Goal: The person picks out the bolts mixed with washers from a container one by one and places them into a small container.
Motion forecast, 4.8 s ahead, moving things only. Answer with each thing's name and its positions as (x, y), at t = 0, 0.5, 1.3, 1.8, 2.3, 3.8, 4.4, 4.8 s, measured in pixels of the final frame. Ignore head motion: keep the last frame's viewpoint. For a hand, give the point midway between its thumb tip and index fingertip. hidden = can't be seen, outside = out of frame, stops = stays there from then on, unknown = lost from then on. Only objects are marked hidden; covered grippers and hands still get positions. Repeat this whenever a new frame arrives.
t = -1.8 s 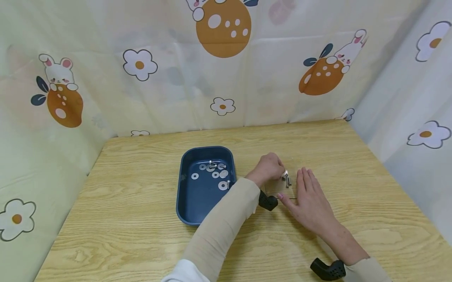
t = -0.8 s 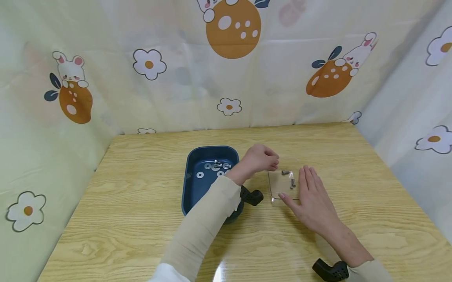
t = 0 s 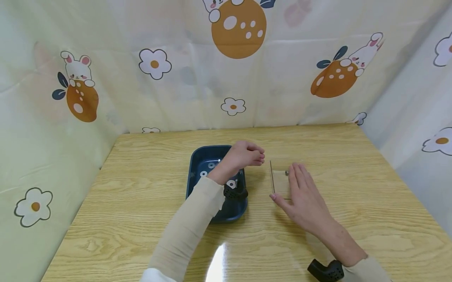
silver metal bolt: (237, 184) (237, 184) (237, 184) (237, 184) (239, 182) (237, 180) (236, 173) (238, 169)
left hand: (269, 152) (257, 151) (239, 161) (241, 172) (246, 175) (244, 172) (243, 166) (246, 162)
right hand: (287, 178) (276, 180) unknown

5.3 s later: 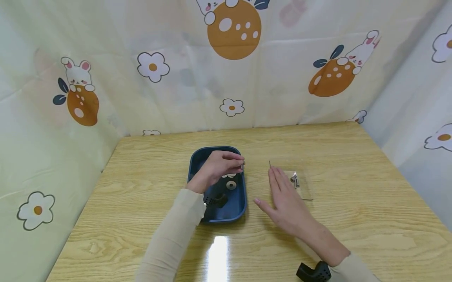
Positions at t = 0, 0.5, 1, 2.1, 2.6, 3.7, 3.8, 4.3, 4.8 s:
silver metal bolt: (242, 166) (253, 166) (267, 166) (289, 175) (293, 180) (293, 187) stops
left hand: (250, 160) (260, 160) (274, 160) (296, 170) (299, 176) (299, 171) (298, 168) (291, 162) (280, 158)
right hand: (269, 182) (286, 179) (297, 178) (301, 180) unknown

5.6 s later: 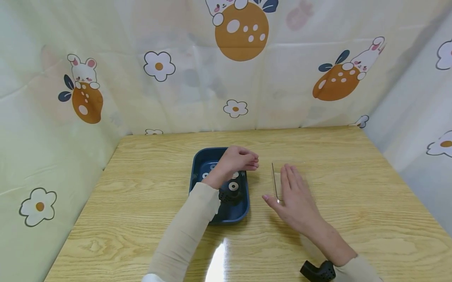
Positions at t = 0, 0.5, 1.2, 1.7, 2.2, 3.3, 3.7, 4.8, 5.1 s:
silver metal bolt: (234, 167) (234, 167) (234, 167) (234, 167) (236, 168) (239, 165) (240, 166) (242, 162) (246, 160)
left hand: (263, 156) (253, 155) (237, 156) (235, 159) (241, 162) (246, 162) (247, 164) (250, 158) (253, 156)

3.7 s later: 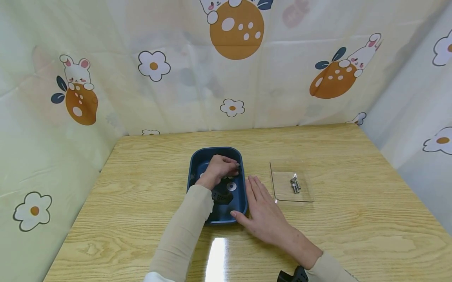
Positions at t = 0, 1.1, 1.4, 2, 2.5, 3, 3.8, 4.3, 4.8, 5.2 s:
silver metal bolt: (237, 165) (239, 162) (243, 160) (258, 159) (269, 164) (281, 169) (291, 176) (293, 179) stops
left hand: (245, 164) (247, 158) (251, 155) (265, 155) (278, 158) (291, 163) (299, 170) (297, 175) (297, 173) (290, 160)

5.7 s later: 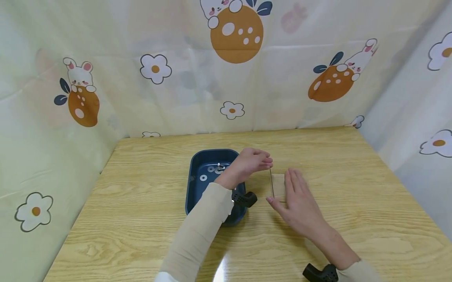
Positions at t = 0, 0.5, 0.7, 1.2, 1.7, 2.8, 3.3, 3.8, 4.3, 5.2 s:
silver metal bolt: (221, 168) (221, 168) (221, 168) (221, 168) (221, 168) (221, 168) (223, 166) (229, 168) (234, 168) (237, 168)
left hand: (275, 155) (259, 151) (254, 150) (242, 150) (232, 153) (226, 161) (229, 160) (234, 160) (238, 164) (245, 167)
right hand: (284, 182) (272, 184) (267, 184) unknown

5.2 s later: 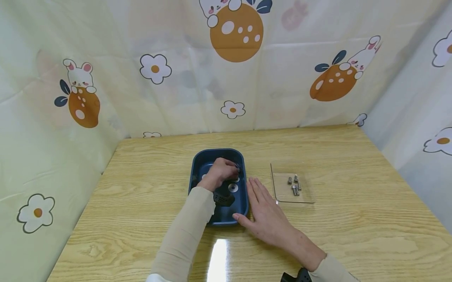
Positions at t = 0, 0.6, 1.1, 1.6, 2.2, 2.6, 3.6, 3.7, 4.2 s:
silver metal bolt: (237, 168) (238, 166) (237, 165) (239, 160) (255, 158) (268, 161) (288, 172) (288, 172) (293, 178)
left hand: (246, 167) (246, 167) (243, 163) (246, 157) (262, 155) (274, 158) (296, 167) (297, 167) (300, 176)

